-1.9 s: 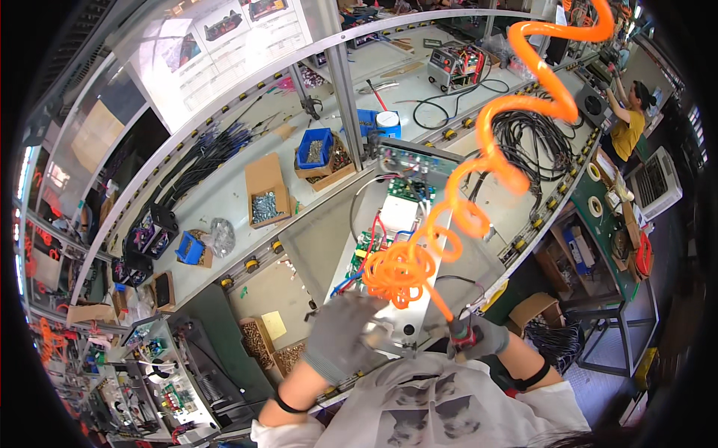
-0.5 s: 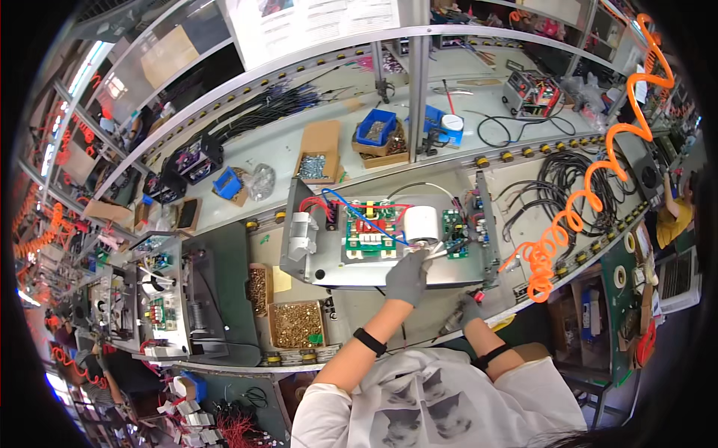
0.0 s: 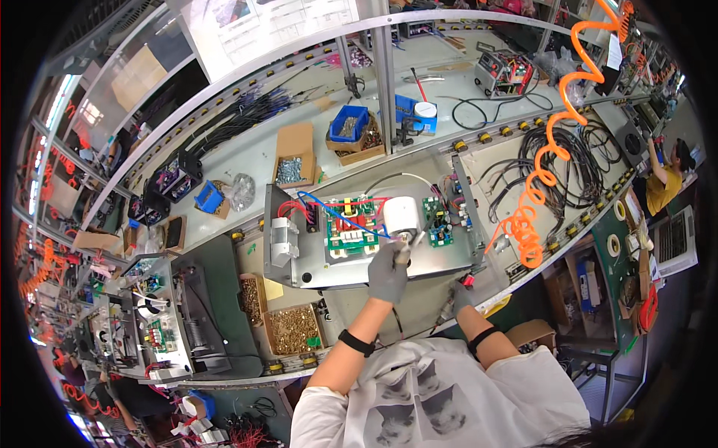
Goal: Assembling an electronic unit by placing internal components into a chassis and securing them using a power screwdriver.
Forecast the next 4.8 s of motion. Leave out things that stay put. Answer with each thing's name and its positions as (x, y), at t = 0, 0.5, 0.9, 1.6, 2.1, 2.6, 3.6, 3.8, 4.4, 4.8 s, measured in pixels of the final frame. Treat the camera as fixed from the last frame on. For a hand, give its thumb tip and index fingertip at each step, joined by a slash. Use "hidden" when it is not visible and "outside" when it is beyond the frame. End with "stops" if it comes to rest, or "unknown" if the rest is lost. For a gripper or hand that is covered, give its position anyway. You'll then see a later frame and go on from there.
white sleeved lead with black tip: (404, 244) (400, 225) (401, 233) (401, 246) stops
left hand: (404, 250)/(398, 248) (405, 236)/(401, 233) (373, 277)/(364, 268) (331, 320)/(325, 312) (269, 336)/(273, 336) (235, 326)/(234, 317) (398, 242)/(395, 239) (367, 226)/(368, 229) (381, 237)/(393, 222) (421, 294)/(422, 281)

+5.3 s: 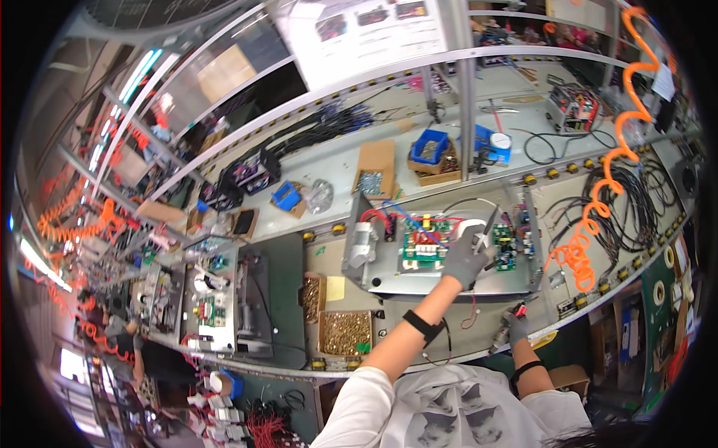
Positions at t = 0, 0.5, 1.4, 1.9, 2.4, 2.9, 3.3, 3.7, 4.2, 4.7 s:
red pneumatic screwdriver: (510, 323) (541, 319) (539, 337) (532, 334) (522, 329) (523, 326) (521, 319) (474, 269) (444, 226) (424, 217)
white sleeved lead with black tip: (480, 242) (434, 261) (434, 261) (434, 261) (434, 261) (434, 261) (434, 262) (420, 276) stops
left hand: (484, 247)/(475, 232) (402, 319)/(404, 314) (342, 335)/(339, 330) (383, 319)/(387, 312) (439, 324)/(449, 326) (440, 320)/(448, 321) (419, 242)/(425, 244) (418, 266)/(428, 275) (422, 269)/(431, 278) (424, 275)/(432, 276)
right hand: (506, 314)/(509, 311) (536, 314)/(544, 306) (533, 335)/(547, 314) (520, 334)/(536, 311) (521, 337)/(536, 309) (525, 330)/(538, 301) (517, 319)/(532, 295) (457, 271)/(470, 253) (422, 231)/(430, 213) (406, 228)/(412, 212)

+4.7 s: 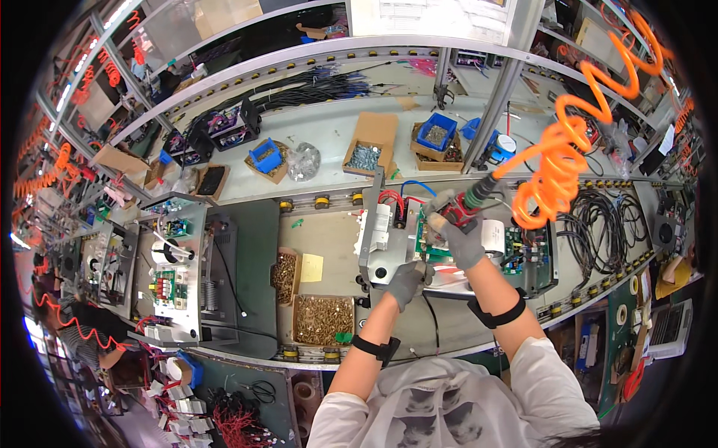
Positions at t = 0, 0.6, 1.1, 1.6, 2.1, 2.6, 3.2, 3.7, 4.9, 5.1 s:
red pneumatic screwdriver: (455, 211) (443, 211) (521, 255) (554, 308) (580, 314) (580, 298) (527, 238) (510, 226) (573, 316) (549, 346)
black cable with white connector: (435, 321) (435, 321) (435, 321) (435, 321) (435, 321) (435, 321) (435, 321) (435, 321) (435, 321) (428, 308)
white sleeved lead with black tip: hidden hidden hidden hidden (490, 264) (455, 275) (452, 276) (453, 279) (450, 285) (450, 285)
left hand: (424, 269)/(432, 270) (419, 266)/(428, 265) (410, 285)/(407, 276) (436, 287)/(437, 286) (475, 269)/(475, 254) (441, 266)/(441, 268) (449, 267)/(440, 273) (451, 269)/(443, 275) (441, 311)/(441, 297) (431, 346)/(441, 337)
right hand: (434, 220)/(442, 202) (419, 218)/(426, 207) (479, 251)/(491, 235) (534, 307)/(542, 289) (581, 314)/(589, 296) (574, 296)/(585, 280) (497, 231)/(510, 221) (481, 223)/(493, 219) (555, 313)/(566, 300) (531, 344)/(539, 335)

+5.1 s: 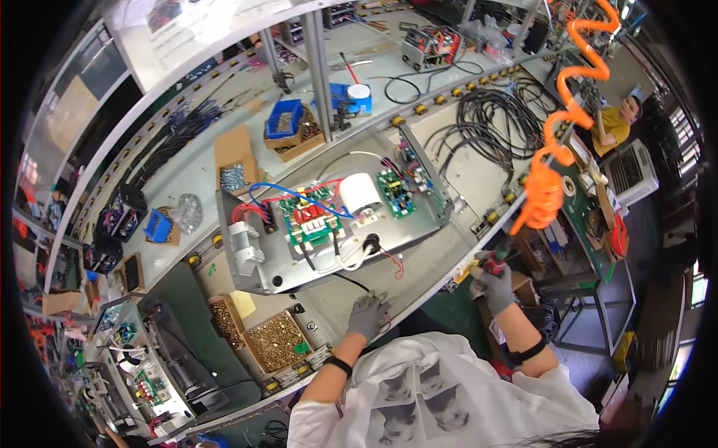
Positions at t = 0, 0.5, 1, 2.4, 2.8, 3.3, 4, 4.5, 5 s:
red pneumatic screwdriver: (492, 264) (466, 286) (455, 294) (455, 294) (455, 294) (455, 294) hidden hidden hidden
metal chassis with circuit boards: (330, 215) (330, 215) (330, 215) (330, 215) (330, 215) (330, 215) (338, 220) (406, 189) (458, 120)
black cable with white connector: (357, 284) (322, 323) (324, 337) (318, 302) hidden hidden (392, 284) (392, 284) hidden
grey conveyor pallet: (376, 282) (376, 282) (376, 282) (376, 282) (376, 282) (376, 282) (363, 297) (413, 266) (442, 159)
left hand: (384, 316)/(388, 303) (352, 318)/(346, 311) (357, 326)/(356, 321) (305, 310)/(294, 286) (308, 309)/(294, 288) (313, 310)/(294, 288) (250, 294)/(249, 277) (352, 260)/(325, 244) (394, 245)/(393, 228)
right hand: (474, 271)/(479, 257) (451, 292)/(459, 282) (394, 304)/(389, 303) (306, 296)/(300, 286) (304, 282)/(294, 280) (301, 282)/(289, 285) (419, 264)/(423, 254) (457, 260)/(472, 253) (368, 242)/(366, 234)

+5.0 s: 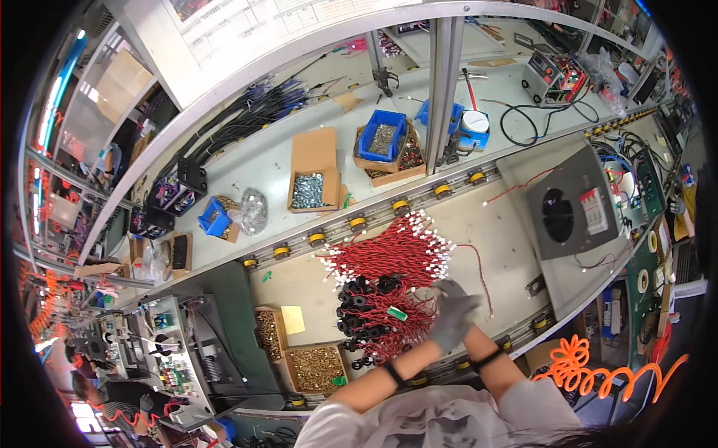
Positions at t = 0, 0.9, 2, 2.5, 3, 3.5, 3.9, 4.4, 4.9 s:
metal chassis with circuit boards: (177, 361) (177, 361) (177, 361) (177, 361) (175, 362) (209, 358) (328, 315) (347, 326) (345, 322)
black cable with white connector: (231, 353) (231, 353) (231, 353) (231, 353) (231, 353) (231, 353) (263, 361) (321, 369) (393, 371)
dark green conveyor pallet: (233, 336) (233, 336) (233, 336) (233, 336) (235, 342) (229, 353) (313, 323) (384, 319) (384, 319)
left hand: (472, 319)/(477, 300) (378, 337)/(380, 330) (370, 388)/(364, 386) (241, 429)/(232, 427) (174, 406)/(180, 409) (223, 423)/(228, 429) (338, 438)/(328, 438) (279, 383)/(273, 377) (414, 431)/(405, 417)
right hand: (444, 291)/(445, 282) (611, 268)/(613, 267) (492, 268)/(489, 262) (327, 354)/(323, 346) (279, 391)/(286, 379) (375, 319)/(378, 308) (337, 261)/(344, 276) (442, 287)/(442, 296) (427, 388)/(427, 377)

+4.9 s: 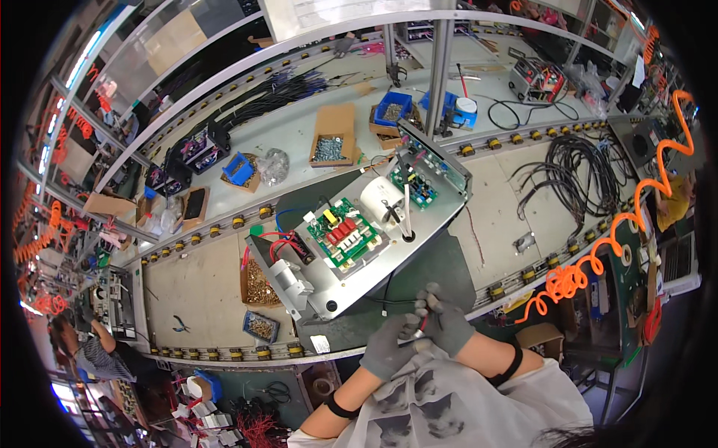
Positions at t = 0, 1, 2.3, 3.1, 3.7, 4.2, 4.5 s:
black cable with white connector: (395, 301) (360, 315) hidden hidden hidden hidden hidden
left hand: (423, 338)/(413, 324) (365, 330)/(346, 310) (372, 331)/(350, 309) stops
right hand: (430, 300)/(430, 288) (354, 312)/(344, 301) (348, 302)/(334, 308) (341, 304)/(329, 308) (341, 305)/(328, 307) (350, 312)/(337, 311) (352, 322)/(344, 314)

